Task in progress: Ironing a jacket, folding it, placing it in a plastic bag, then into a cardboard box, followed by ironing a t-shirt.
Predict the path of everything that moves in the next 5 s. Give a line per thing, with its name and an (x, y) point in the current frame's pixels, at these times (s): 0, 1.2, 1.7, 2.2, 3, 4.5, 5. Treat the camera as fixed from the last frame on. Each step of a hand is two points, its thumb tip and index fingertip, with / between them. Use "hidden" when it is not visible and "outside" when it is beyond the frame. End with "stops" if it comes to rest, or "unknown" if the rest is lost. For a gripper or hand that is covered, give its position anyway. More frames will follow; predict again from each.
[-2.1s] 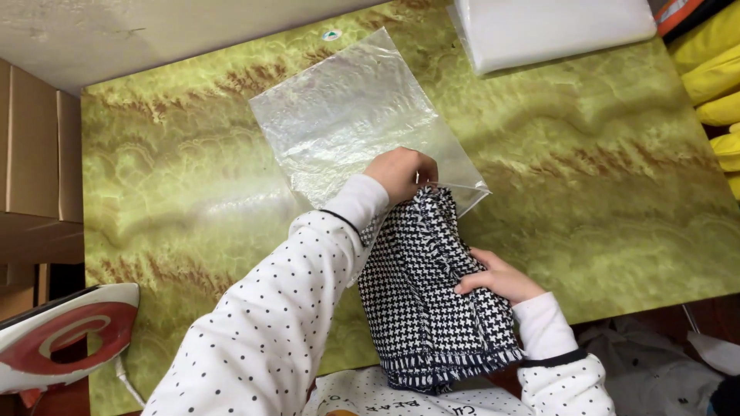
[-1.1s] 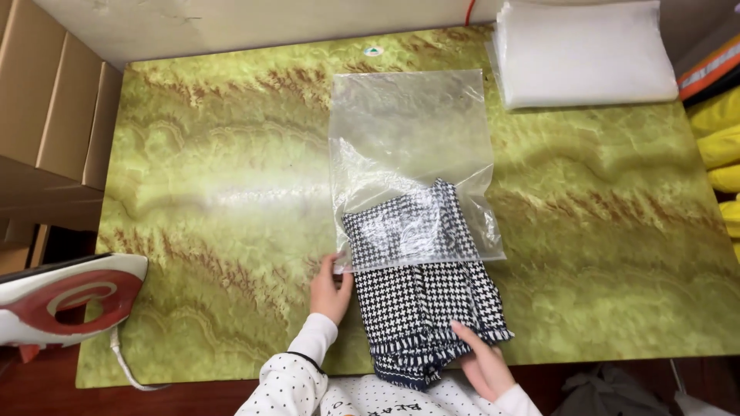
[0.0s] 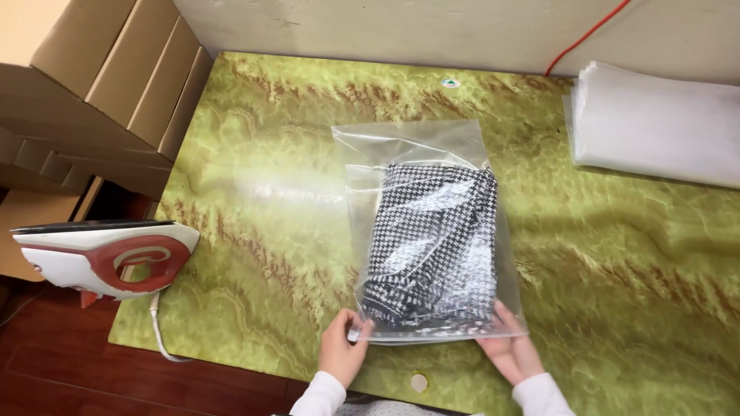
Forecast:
black-and-white houndstooth jacket: (432, 245) (398, 181) (390, 180) (374, 172) (388, 167) (366, 157) (376, 165)
clear plastic zip bag: (425, 231) (412, 228) (410, 235) (382, 223) (377, 204) (383, 209) (387, 225)
left hand: (371, 322)/(359, 330) (377, 333)/(368, 343) (344, 330)/(336, 294) (354, 258)/(342, 266) (334, 269)/(332, 273) (359, 315)/(352, 314) (331, 328)/(334, 330)
right hand: (491, 304)/(479, 293) (371, 216)/(350, 216) (391, 258)/(412, 244) (346, 204)/(349, 174) (313, 144)/(330, 128) (379, 195)/(369, 155) (445, 318)/(461, 292)

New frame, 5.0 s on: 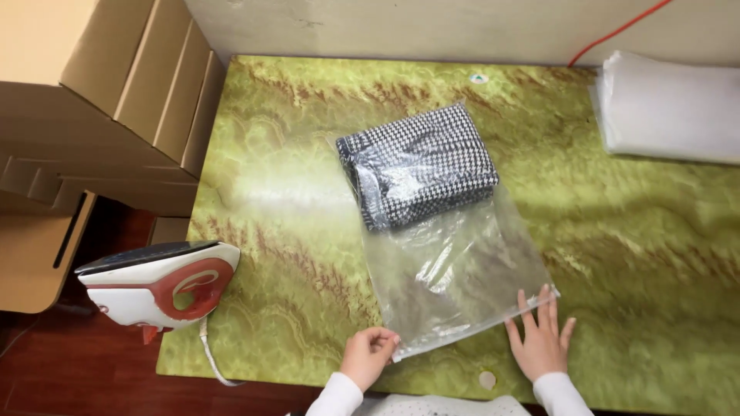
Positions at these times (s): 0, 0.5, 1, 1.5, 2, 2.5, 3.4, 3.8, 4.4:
black-and-white houndstooth jacket: (419, 165) (419, 165) (417, 175) (410, 180) (413, 185) (411, 215) (406, 281) stops
clear plastic zip bag: (439, 229) (440, 232) (436, 230) (424, 244) (422, 245) (413, 267) (412, 293) (415, 309) (408, 286)
left hand: (396, 339)/(398, 340) (394, 357)/(389, 368) (392, 358)/(389, 374) (349, 354)/(338, 371) (328, 293)/(345, 253) (326, 299)/(361, 281) (324, 321)/(336, 335) (331, 335)/(333, 313) (316, 265)/(325, 283)
right hand: (506, 318)/(518, 291) (391, 360)/(397, 385) (402, 344)/(406, 368) (542, 316)/(535, 338) (510, 288)/(525, 248) (500, 322)/(471, 298) (521, 291)/(515, 271) (521, 384)/(525, 326) (497, 230)/(488, 250)

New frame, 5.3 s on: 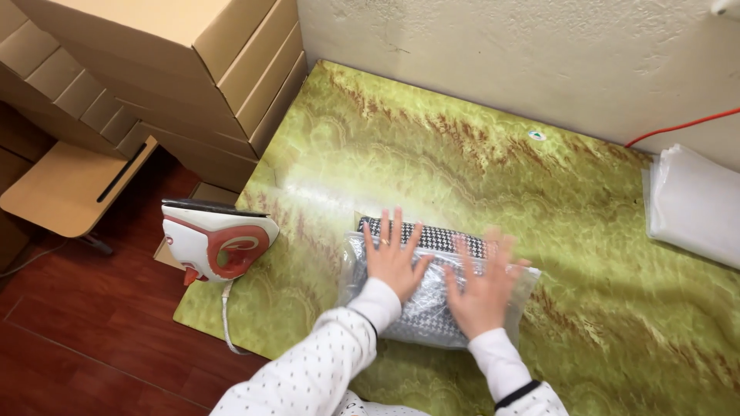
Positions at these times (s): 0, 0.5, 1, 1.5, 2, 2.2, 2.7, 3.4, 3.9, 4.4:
black-and-white houndstooth jacket: (425, 277) (426, 265) (431, 272) (430, 272) (428, 269) (443, 234) (432, 302) (427, 290) (425, 308) (397, 290)
clear plastic zip bag: (430, 283) (429, 268) (431, 275) (432, 277) (428, 273) (444, 241) (431, 302) (427, 289) (424, 308) (394, 291)
left hand: (435, 255)/(422, 226) (421, 242)/(409, 211) (391, 222)/(378, 211) (355, 242)/(357, 253) (373, 232)/(351, 236) (369, 233)/(354, 213) (349, 325)/(364, 316) (427, 285)/(422, 249) (344, 324)/(325, 312) (324, 311)/(311, 295)
right hand: (454, 263)/(468, 245) (424, 261)/(434, 228) (471, 246)/(486, 229) (520, 254)/(515, 264) (474, 253)/(489, 249) (498, 257)/(521, 224) (507, 344)/(498, 320) (429, 284)/(439, 253) (497, 319)/(519, 307) (454, 307)/(470, 308)

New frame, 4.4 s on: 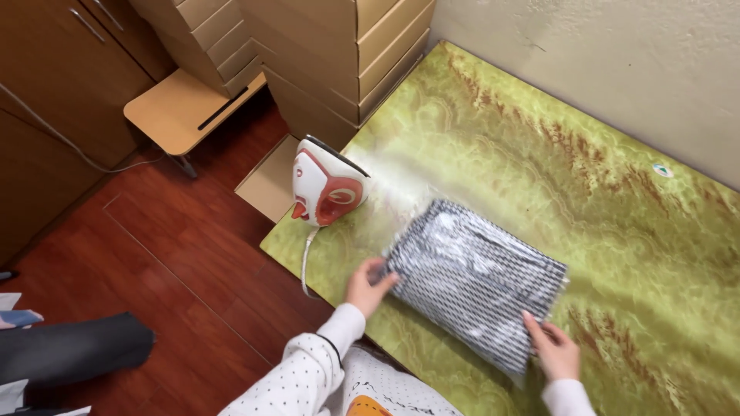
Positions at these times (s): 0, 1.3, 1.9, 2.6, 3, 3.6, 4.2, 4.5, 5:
black-and-white houndstooth jacket: (474, 281) (430, 242) stops
clear plastic zip bag: (472, 281) (428, 240) stops
flat brown cardboard box: (364, 14) (364, 14) (364, 14) outside outside (279, 373) outside outside outside
left hand: (396, 279)/(383, 262) (68, 278)/(71, 270) (109, 98)/(118, 95) outside outside (150, 123)/(218, 125) (325, 377)/(361, 367) (438, 348)/(447, 346) (539, 326)/(532, 317)
right hand: (524, 316)/(536, 324) (214, 189)/(218, 190) (263, 61)/(267, 62) outside/(349, 7) outside/(282, 21) outside outside outside outside

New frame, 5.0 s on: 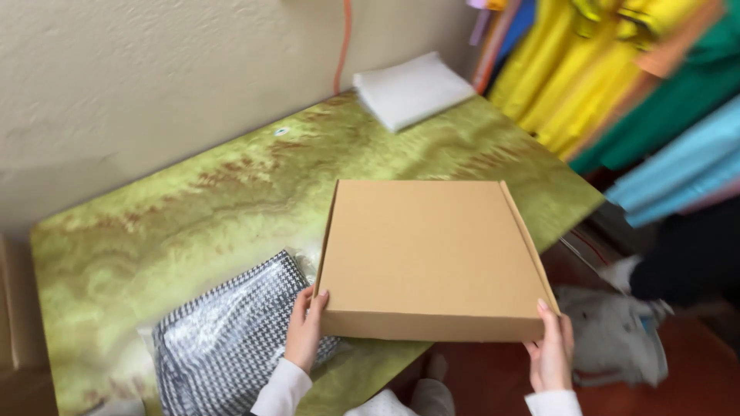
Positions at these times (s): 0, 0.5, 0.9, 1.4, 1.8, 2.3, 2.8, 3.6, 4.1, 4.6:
black-and-white houndstooth jacket: (231, 341) (231, 341) (231, 341) (231, 341) (231, 341) (251, 334) (256, 343) (391, 192) (385, 195) (385, 195)
clear plastic zip bag: (229, 341) (229, 341) (229, 341) (229, 341) (229, 341) (250, 332) (252, 342) (391, 185) stops
flat brown cardboard box: (425, 257) (395, 209) (395, 212) (370, 185) stops
left hand: (322, 292)/(323, 287) (347, 274)/(334, 286) (369, 286)/(384, 299) (257, 57)/(238, 47) (209, 238)/(215, 233) (177, 395)/(160, 408) (169, 384)/(175, 400) (348, 222)/(333, 234) (336, 202)/(320, 195) (281, 122)/(253, 124)
right hand: (541, 306)/(542, 310) (479, 194)/(481, 195) (477, 179)/(470, 190) (462, 198)/(461, 196) (444, 194)/(446, 178) (290, 307)/(311, 272) (276, 318)/(300, 305) (422, 162)/(424, 156) (446, 168)/(442, 153) (458, 178)/(455, 177)

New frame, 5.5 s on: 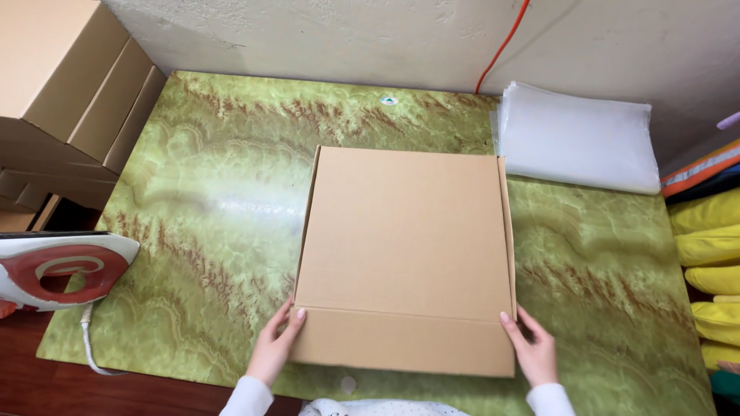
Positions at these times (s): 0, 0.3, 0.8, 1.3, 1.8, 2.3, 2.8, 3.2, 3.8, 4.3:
flat brown cardboard box: (405, 252) (405, 247) (424, 242) (416, 204) (416, 225) (396, 262) (375, 226) (341, 276) outside outside
left hand: (300, 313)/(292, 296) (296, 300)/(291, 286) (221, 254)/(240, 213) (217, 180)/(239, 148) (247, 230)/(238, 177) (241, 298)/(243, 274) (275, 289)/(280, 294) (260, 398)/(256, 397) outside outside
right hand: (506, 321)/(514, 304) (509, 318)/(512, 308) (632, 269)/(621, 225) (636, 196)/(613, 169) (586, 253)/(598, 204) (516, 329)/(528, 312) (470, 250)/(473, 251) (434, 279)/(435, 269) outside/(215, 391) outside

